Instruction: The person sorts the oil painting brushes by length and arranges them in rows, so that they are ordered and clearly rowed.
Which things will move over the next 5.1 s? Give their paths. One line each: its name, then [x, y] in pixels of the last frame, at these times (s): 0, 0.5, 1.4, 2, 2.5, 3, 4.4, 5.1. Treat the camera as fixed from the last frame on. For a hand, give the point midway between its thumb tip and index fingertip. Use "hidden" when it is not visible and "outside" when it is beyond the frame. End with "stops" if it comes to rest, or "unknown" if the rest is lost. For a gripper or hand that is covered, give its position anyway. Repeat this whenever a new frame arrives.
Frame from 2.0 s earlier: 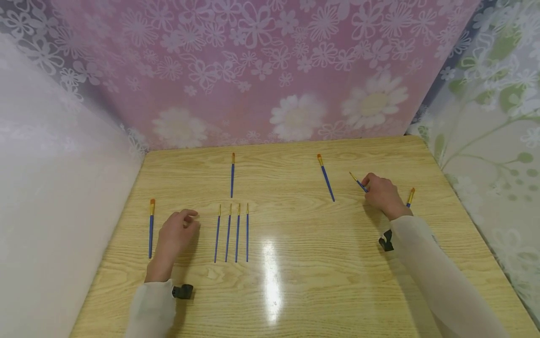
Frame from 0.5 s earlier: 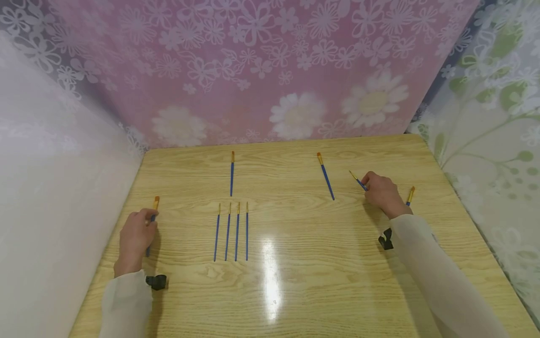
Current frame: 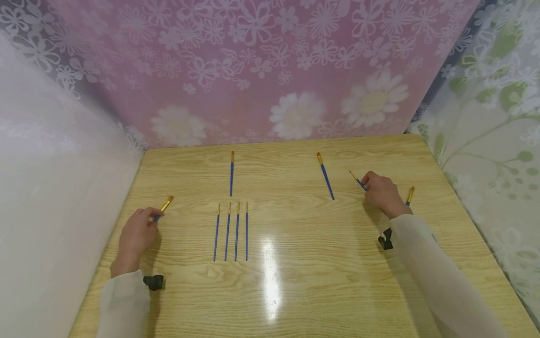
wide flat blue paintbrush: [153, 222] [155, 220] [167, 204] [194, 188] [213, 178] [222, 174] stops
left hand: [167, 218] [164, 217] [177, 199] [205, 185] [222, 176] [231, 171] stops

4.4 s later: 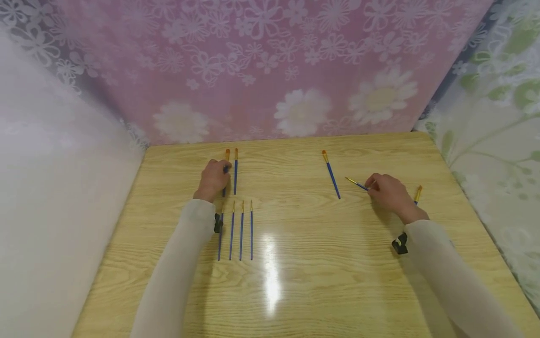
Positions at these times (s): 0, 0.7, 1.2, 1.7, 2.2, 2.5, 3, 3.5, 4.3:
thin fine-tipped blue paintbrush: [370, 190] [372, 188] [358, 190] [321, 203] [292, 217] [281, 223] [266, 229] [260, 230] [261, 230]
right hand: [372, 188] [372, 187] [359, 188] [321, 198] [291, 210] [280, 215] [267, 221] [262, 225] [263, 225]

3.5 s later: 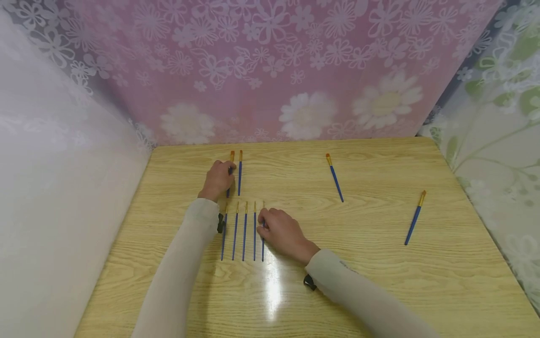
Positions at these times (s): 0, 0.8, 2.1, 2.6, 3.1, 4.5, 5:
medium flat blue paintbrush: [335, 177] [335, 177] [335, 177] [335, 178] [335, 177] [313, 178] [290, 180]
right hand: [266, 226] [267, 226] [333, 169] [339, 170] [337, 175] [316, 175] [293, 178]

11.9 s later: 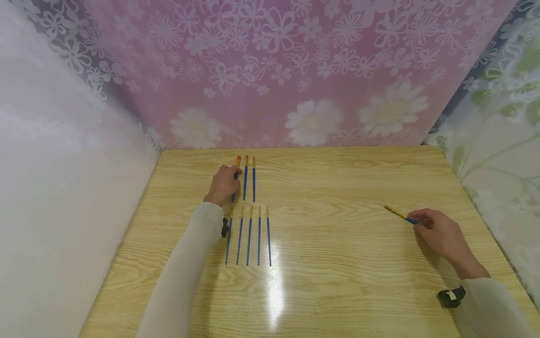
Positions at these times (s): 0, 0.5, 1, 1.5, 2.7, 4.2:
thick blue paintbrush with orange bristles: [418, 223] [420, 225] [388, 211] [356, 206] [297, 193] [265, 182]
right hand: [418, 220] [424, 224] [390, 209] [358, 203] [301, 192] [268, 184]

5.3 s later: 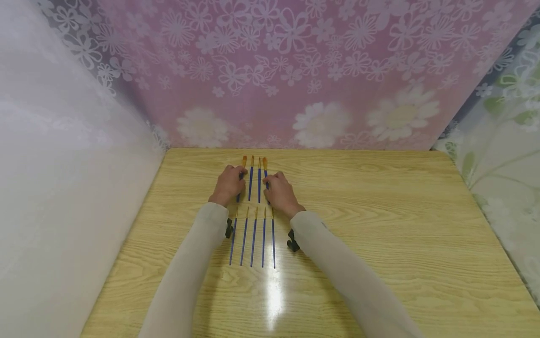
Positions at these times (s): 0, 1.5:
right hand: [269, 185] [288, 183]

